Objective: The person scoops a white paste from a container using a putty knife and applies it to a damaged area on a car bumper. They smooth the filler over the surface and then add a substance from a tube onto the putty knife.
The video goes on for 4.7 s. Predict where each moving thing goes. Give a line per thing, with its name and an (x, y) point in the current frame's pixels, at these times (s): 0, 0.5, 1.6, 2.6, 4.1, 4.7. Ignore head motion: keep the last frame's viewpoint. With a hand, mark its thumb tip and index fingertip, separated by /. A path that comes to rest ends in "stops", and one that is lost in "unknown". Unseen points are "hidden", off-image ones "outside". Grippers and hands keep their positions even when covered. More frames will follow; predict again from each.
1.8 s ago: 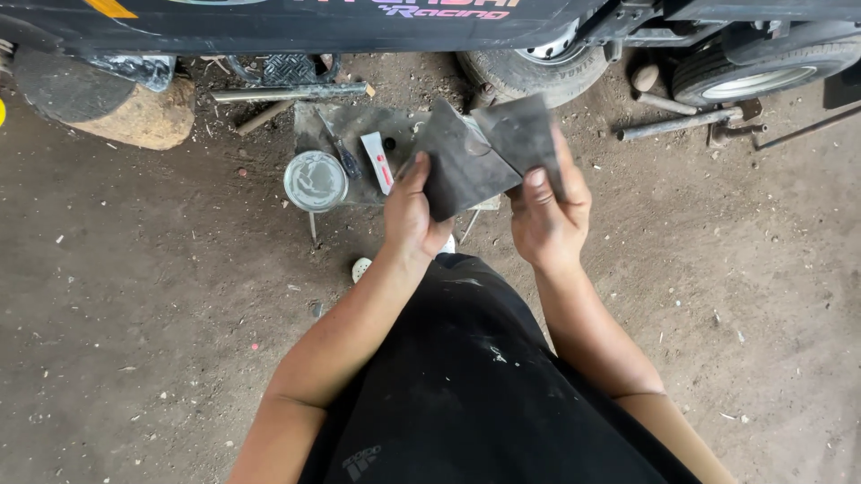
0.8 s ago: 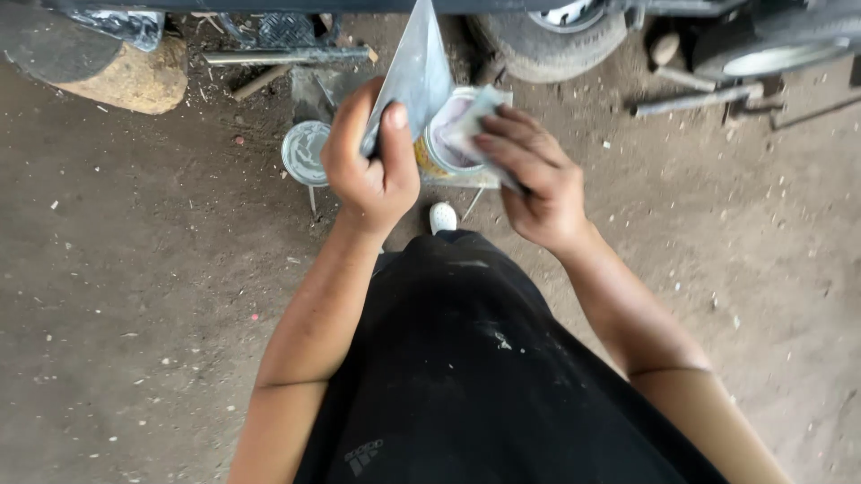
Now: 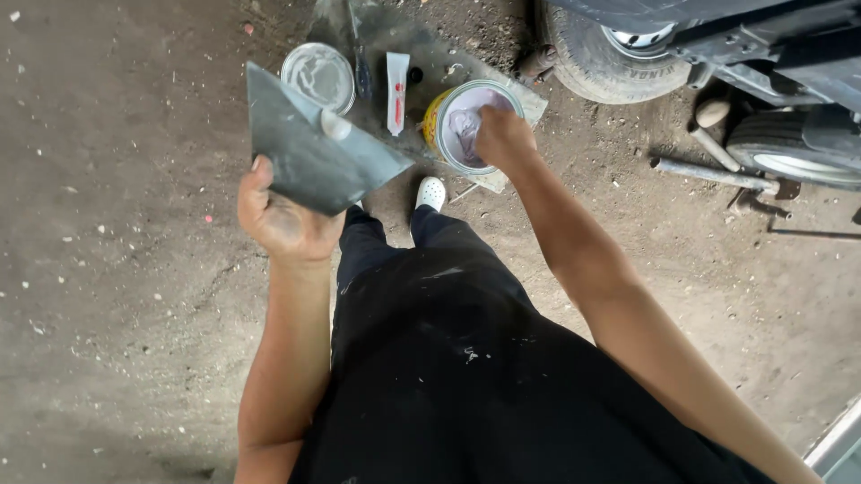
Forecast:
triangular metal putty knife: (312, 148) (330, 163) (530, 130) (441, 129) (443, 106) (507, 148)
flat metal putty spreader: (471, 121) (462, 132) (586, 165) (536, 128) (587, 150) (563, 155)
left hand: (259, 164)/(286, 120) (282, 179)/(307, 150) (500, 98)/(516, 101) (399, 117)/(405, 91) (412, 93)/(417, 83) (482, 119)/(491, 98)
right hand: (483, 130)/(481, 118) (474, 138)/(468, 122) (596, 207)/(606, 203) (557, 142)/(530, 126) (597, 160)/(587, 151) (552, 187)/(565, 178)

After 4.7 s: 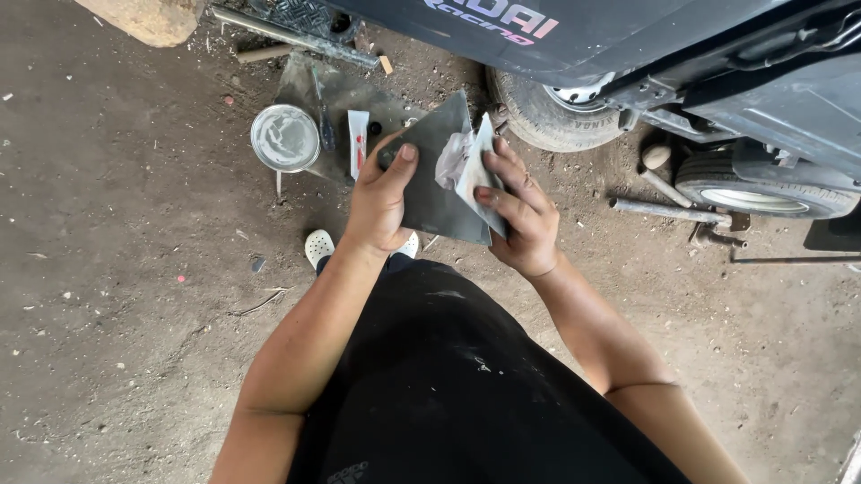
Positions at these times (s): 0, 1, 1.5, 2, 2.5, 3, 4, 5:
triangular metal putty knife: (436, 172) (411, 170) (395, 138) (393, 166) (135, 168) outside outside hidden
flat metal putty spreader: (479, 172) (460, 131) (478, 160) (430, 130) (231, 217) outside outside outside
left hand: (408, 147)/(418, 131) (363, 143)/(379, 124) (344, 134)/(358, 114) (377, 170)/(373, 133) (139, 203)/(124, 174) outside outside unknown
right hand: (475, 202)/(481, 191) (458, 173)/(454, 155) (478, 193)/(482, 152) (442, 175)/(418, 138) (280, 242)/(220, 247) (24, 292)/outside outside outside

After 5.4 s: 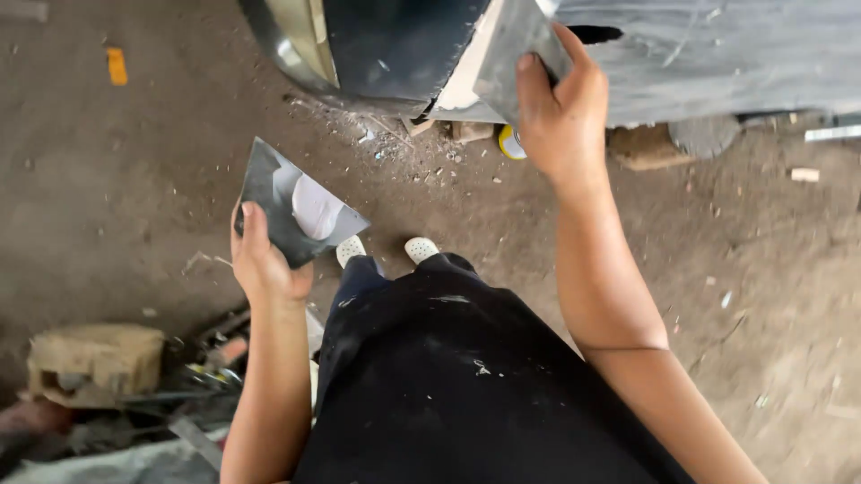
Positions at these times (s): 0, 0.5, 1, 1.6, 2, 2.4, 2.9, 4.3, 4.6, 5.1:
triangular metal putty knife: (296, 204) (274, 155) (282, 147) (275, 158) (275, 163) (308, 161) (327, 154) (324, 171) (327, 177) (348, 179)
flat metal putty spreader: (518, 56) (482, 67) (478, 70) (455, 103) (445, 111) (476, 113) (532, 117) (587, 61) (602, 44) (582, 45)
left hand: (248, 203)/(255, 184) (220, 136)/(238, 124) (233, 126)/(255, 117) (223, 139)/(245, 129) (227, 143)/(248, 133) (268, 135)/(285, 123) (284, 131)/(301, 120) (282, 150)/(297, 137) (287, 153)/(301, 141) (305, 150)/(321, 139)
right hand: (531, 58)/(541, 29) (510, 37)/(515, 43) (488, 63)/(488, 52) (457, 110)/(462, 95) (445, 120)/(446, 103) (435, 182)/(436, 169) (550, 138)/(549, 134) (533, 63)/(545, 61) (549, 64)/(566, 42) (523, 49)/(532, 51)

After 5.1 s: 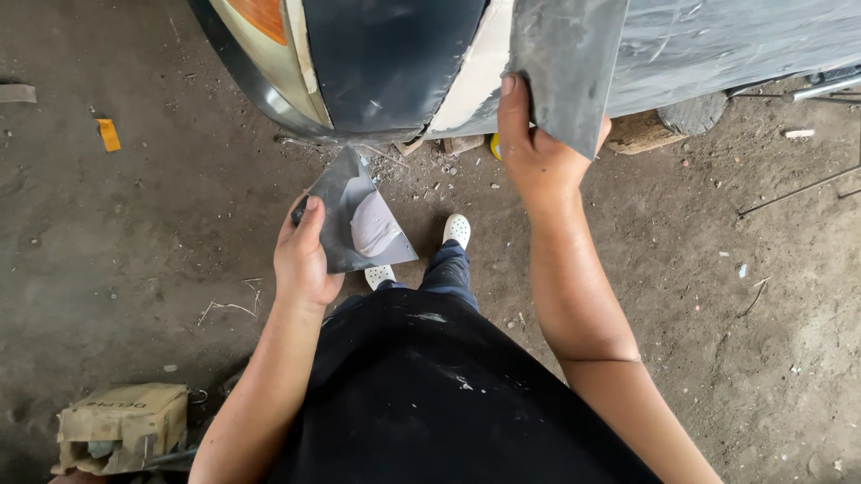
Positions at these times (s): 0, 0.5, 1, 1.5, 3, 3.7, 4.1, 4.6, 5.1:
triangular metal putty knife: (355, 219) (341, 212) (233, 114) outside outside outside outside outside outside
flat metal putty spreader: (570, 65) (491, 149) (355, 160) outside outside outside outside outside outside
left hand: (310, 199)/(323, 185) (290, 197)/(311, 186) (173, 120)/(198, 115) outside outside outside outside outside outside
right hand: (512, 77)/(521, 77) (459, 173)/(466, 149) (343, 189)/(334, 180) outside outside outside outside outside outside

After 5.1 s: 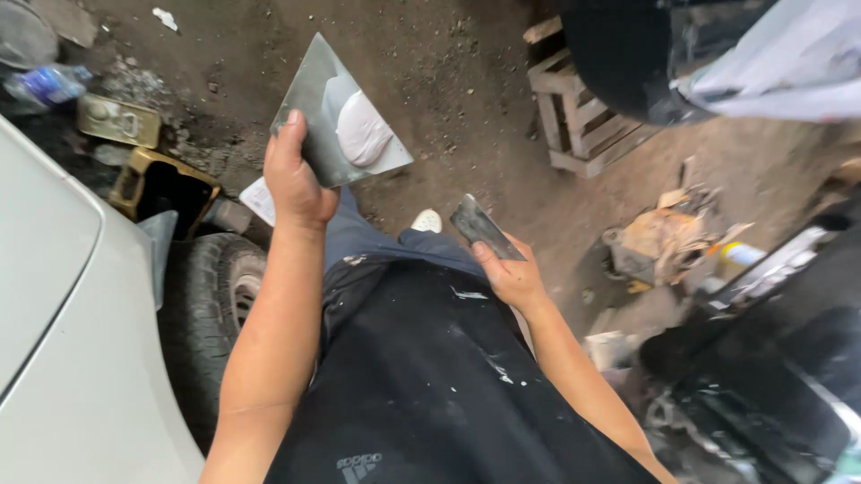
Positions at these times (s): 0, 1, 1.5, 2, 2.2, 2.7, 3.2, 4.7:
triangular metal putty knife: (336, 118) (709, 246) (831, 224) outside outside outside outside outside
flat metal putty spreader: (484, 229) (698, 326) (810, 283) outside outside outside outside outside
left hand: (296, 118)/(309, 107) (718, 235)/(709, 231) (848, 210)/(836, 209) outside outside outside outside outside
right hand: (477, 248)/(475, 234) (691, 327)/(694, 319) (806, 281)/(802, 275) outside outside outside outside outside

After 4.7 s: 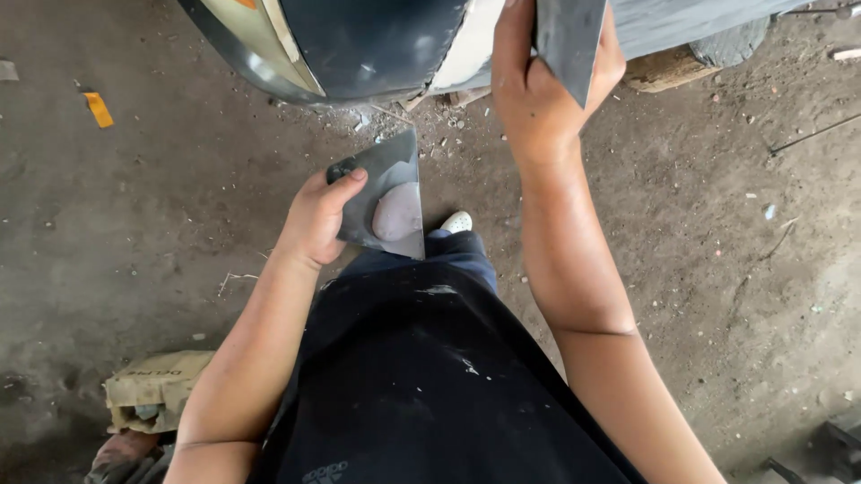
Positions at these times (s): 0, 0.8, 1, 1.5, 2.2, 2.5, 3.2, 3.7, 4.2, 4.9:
triangular metal putty knife: (385, 195) (398, 196) (398, 199) (387, 177) (386, 179) (383, 184) stops
flat metal putty spreader: (572, 40) (560, 36) (559, 37) (549, 50) (644, 30) (599, 23) (580, 28) (572, 27) (564, 29) hidden
left hand: (360, 173)/(376, 167) (375, 176)/(389, 170) (376, 177)/(389, 173) (352, 157)/(366, 145) (353, 161)/(367, 148) (350, 165)/(364, 152) (351, 168)/(365, 155) stops
right hand: outside outside/(527, 7) outside/(525, 17) (527, 87)/(538, 58) (561, 7)/outside outside outside/(533, 2) outside outside unknown

